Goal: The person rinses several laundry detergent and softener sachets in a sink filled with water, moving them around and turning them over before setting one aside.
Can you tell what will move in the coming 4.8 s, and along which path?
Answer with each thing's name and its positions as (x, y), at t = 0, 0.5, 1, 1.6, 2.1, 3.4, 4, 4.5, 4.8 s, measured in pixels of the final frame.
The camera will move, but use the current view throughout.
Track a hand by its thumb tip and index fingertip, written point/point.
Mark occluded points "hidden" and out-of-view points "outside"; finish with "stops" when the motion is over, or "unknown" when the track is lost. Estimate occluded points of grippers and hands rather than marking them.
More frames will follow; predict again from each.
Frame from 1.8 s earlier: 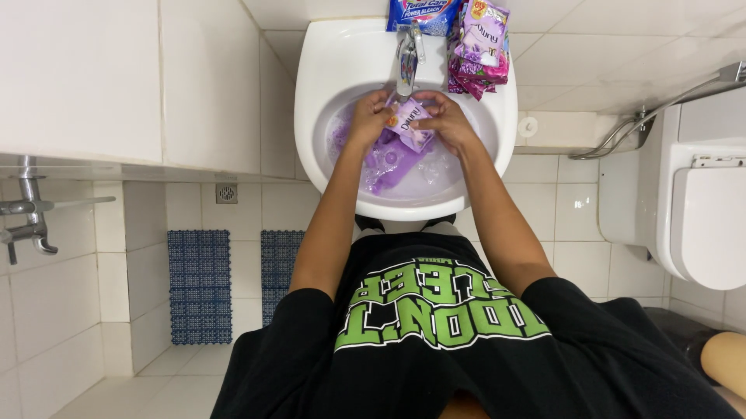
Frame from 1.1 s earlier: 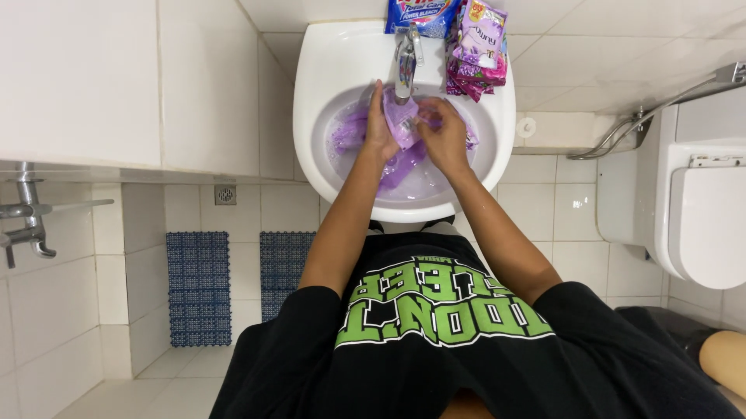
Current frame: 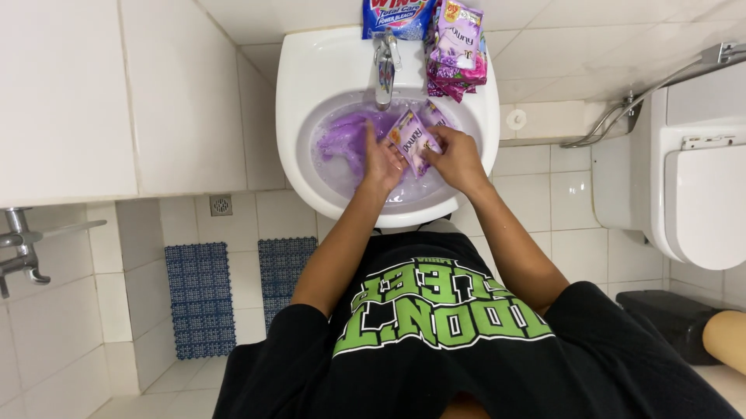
lilac Downy softener sachet: (411, 142) (427, 139) (459, 37) stops
lilac Downy softener sachet: (435, 116) (435, 116) (435, 116) (456, 142) hidden (389, 124) (383, 124) (384, 122) (397, 126)
left hand: (360, 127)/(404, 126) (403, 134)/(413, 141) (393, 131)/(407, 137) (438, 132)/(429, 108) (405, 153)/(404, 147) (381, 107)/(380, 98) (372, 87)/(376, 103) (368, 87)/(371, 99) (384, 102)/(383, 108)
right hand: (423, 154)/(425, 134) (437, 146)/(433, 128) (469, 53)/(476, 38) (502, 45)/(518, 33) (427, 176)/(433, 156) (392, 118)/(389, 106) (385, 113)/(386, 103) (390, 110)/(386, 106) (401, 114)/(398, 118)

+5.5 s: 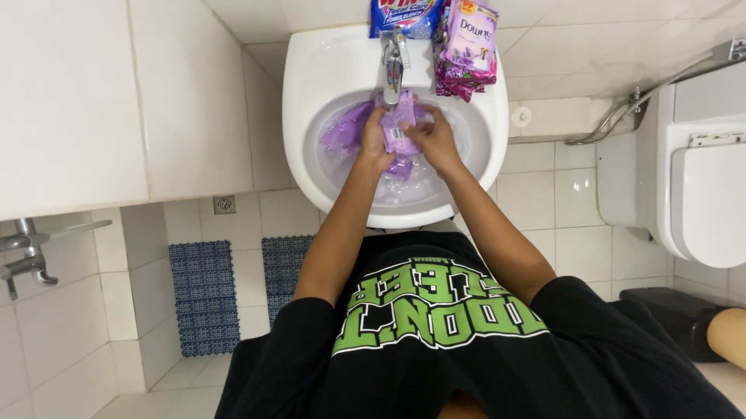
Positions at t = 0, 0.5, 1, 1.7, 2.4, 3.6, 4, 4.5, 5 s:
lilac Downy softener sachet: (399, 126) (432, 137) (433, 136) (478, 54) (473, 46) (473, 46) (473, 46) (473, 42) (476, 70)
purple cloth: (354, 133) (354, 133) (379, 135) (379, 138) (405, 152) (348, 137) (372, 145) stops
left hand: (385, 104)/(407, 98) (418, 111)/(443, 111) (399, 122)/(406, 129) (411, 121)/(415, 122) (394, 145)/(384, 114) (402, 113)/(394, 114) (411, 110)/(414, 129) (431, 112)/(430, 127) (433, 68)/(434, 57)
right hand: (410, 124)/(429, 103) (440, 127)/(449, 118) (432, 130)/(441, 130) (483, 39)/(488, 36) (429, 125)/(434, 118) (416, 97)/(417, 86) (500, 39)/(513, 35) (472, 38)/(499, 30) (483, 62)/(505, 45)

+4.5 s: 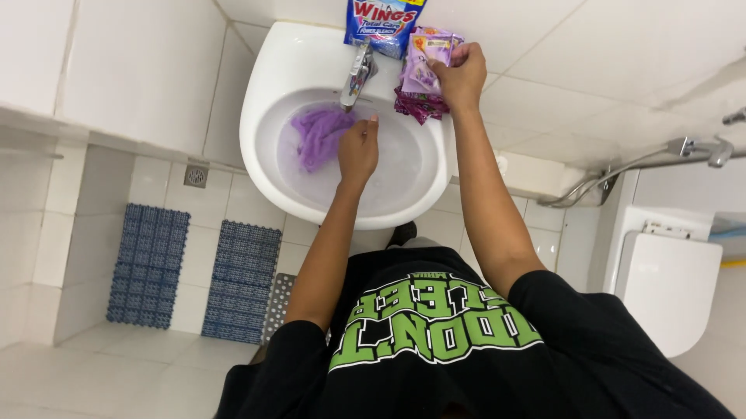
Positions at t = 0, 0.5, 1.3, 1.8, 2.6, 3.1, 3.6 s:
lilac Downy softener sachet: (429, 64) (413, 83) (390, 173) (400, 299) (306, 318) (302, 322) (320, 336)
left hand: (374, 117)/(375, 133) (376, 72)/(383, 65) (372, 127)/(382, 139) (411, 272)/(415, 272) (324, 299)/(335, 295) (305, 312)/(324, 295) (318, 288)/(321, 287)
right hand: (430, 61)/(453, 60) (418, 76)/(439, 65) (401, 161)/(412, 158) (416, 290)/(428, 284) (322, 329)/(338, 325) (325, 330)/(329, 331) (349, 355)/(354, 356)

